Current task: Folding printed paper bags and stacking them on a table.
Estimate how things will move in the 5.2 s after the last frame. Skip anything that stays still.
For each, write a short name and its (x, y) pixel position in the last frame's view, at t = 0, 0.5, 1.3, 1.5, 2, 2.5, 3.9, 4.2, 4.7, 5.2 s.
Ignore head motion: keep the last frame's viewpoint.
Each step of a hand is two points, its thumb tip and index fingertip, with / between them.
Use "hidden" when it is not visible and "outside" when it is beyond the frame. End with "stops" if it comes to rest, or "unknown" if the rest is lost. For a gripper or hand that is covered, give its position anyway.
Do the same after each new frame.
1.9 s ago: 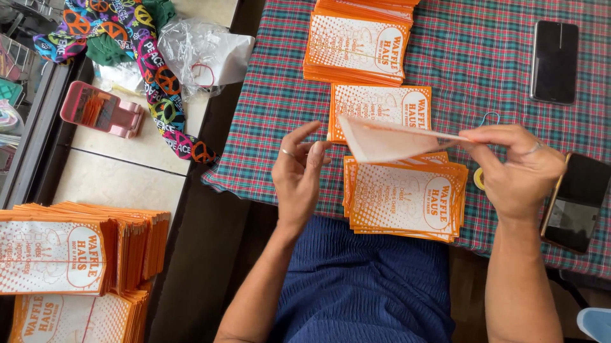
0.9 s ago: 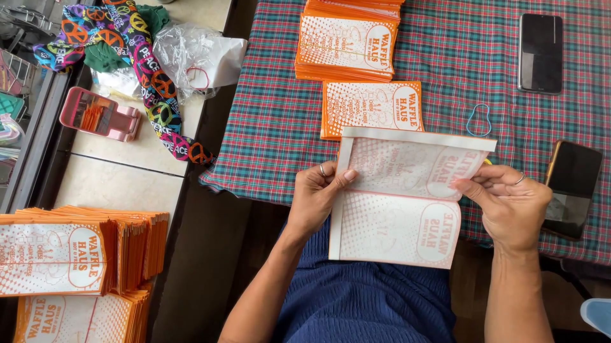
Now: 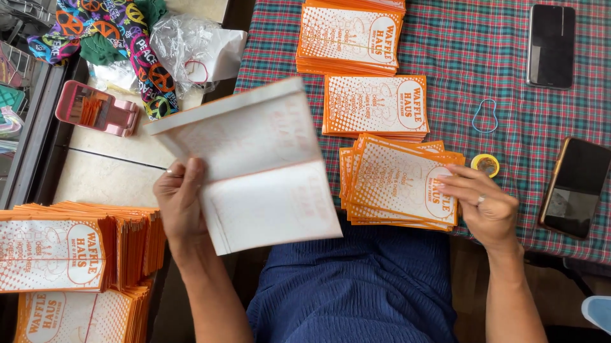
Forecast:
orange and white printed paper bag: (260, 171) (395, 202) (330, 166) (411, 198) (403, 181) (403, 178) hidden hidden hidden hidden
orange and white printed paper bag: (375, 104) (375, 104) (375, 104) (375, 104) (376, 102) (389, 98) (424, 183) (411, 183) hidden hidden
orange and white printed paper bag: hidden hidden hidden hidden hidden hidden (292, 159) (297, 179) (395, 195) (275, 165)
left hand: (197, 160)/(196, 182) (340, 175)/(337, 190) (273, 158)/(272, 149) (342, 168)/(377, 162) (369, 183)/(372, 185) (334, 133)/(336, 126) (242, 145)/(243, 156) (241, 156)/(241, 166) (340, 172)/(340, 178) (220, 149)/(223, 159)
right hand: (455, 184)/(440, 190) (446, 189)/(463, 180) (462, 181)/(447, 187) (479, 158)/(471, 164) (415, 135)/(412, 118) (435, 112)/(448, 109) (482, 179)/(477, 174) (467, 174)/(440, 179) (450, 189)/(466, 176) (476, 178)/(476, 181)

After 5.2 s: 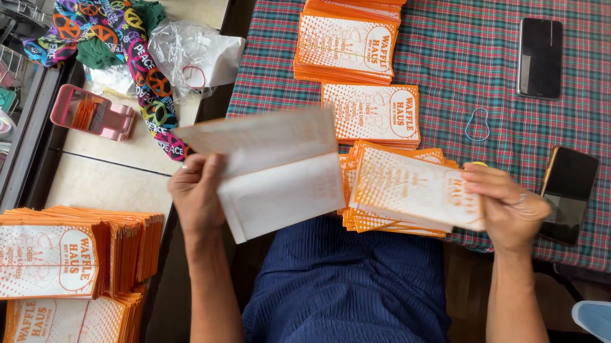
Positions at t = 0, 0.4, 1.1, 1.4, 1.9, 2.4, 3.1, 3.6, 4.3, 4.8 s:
orange and white printed paper bag: (272, 171) (377, 195) (399, 189) (399, 192) (399, 192) (399, 192) hidden hidden hidden hidden
orange and white printed paper bag: (370, 112) (370, 112) (370, 112) (366, 110) (384, 98) (409, 179) (412, 187) (413, 190) hidden hidden
orange and white printed paper bag: hidden hidden hidden hidden hidden hidden (403, 210) (263, 177) (389, 208) (264, 182)
left hand: (217, 155)/(220, 165) (315, 160)/(313, 165) (354, 175)/(369, 168) (356, 187)/(372, 179) (358, 183)/(366, 169) (355, 187)/(364, 173) (350, 180)/(341, 197) (210, 161)/(212, 175) (334, 176)/(325, 193) (207, 165)/(202, 184)
right hand: (469, 186)/(469, 188) (482, 201)/(471, 168) (450, 161)/(439, 159) (412, 142)/(406, 130) (445, 107)/(445, 104) (471, 167)/(482, 164) (460, 190)/(477, 174) (465, 188)/(456, 192) (444, 193)/(458, 171) (458, 184)/(434, 193)

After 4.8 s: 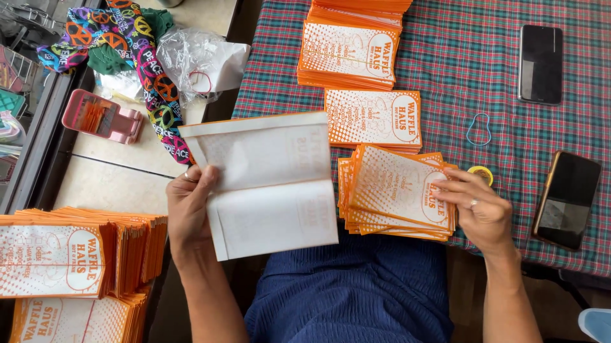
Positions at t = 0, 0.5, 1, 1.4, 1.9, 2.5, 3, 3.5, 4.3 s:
orange and white printed paper bag: (267, 185) (398, 202) (397, 187) (393, 200) (393, 200) (393, 200) hidden hidden hidden
orange and white printed paper bag: (372, 118) (372, 118) (372, 118) (371, 117) (386, 110) (413, 180) (419, 182) (418, 189) (417, 197)
orange and white printed paper bag: hidden hidden hidden hidden hidden hidden (416, 215) (409, 201) (333, 199)
left hand: (212, 169)/(206, 187) (350, 179)/(346, 191) (343, 173)/(367, 164) (317, 163)/(351, 157) (310, 148)/(317, 136) (364, 200)/(363, 171) (357, 181)/(365, 176) (350, 174)/(357, 169) (277, 172)/(280, 174)
right hand: (458, 188)/(435, 196) (448, 199)/(460, 187) (454, 174)/(436, 179) (412, 142)/(410, 141) (438, 122)/(449, 116) (482, 161)/(493, 163) (525, 235)/(495, 176) (459, 190)/(478, 177) (450, 186)/(440, 180)

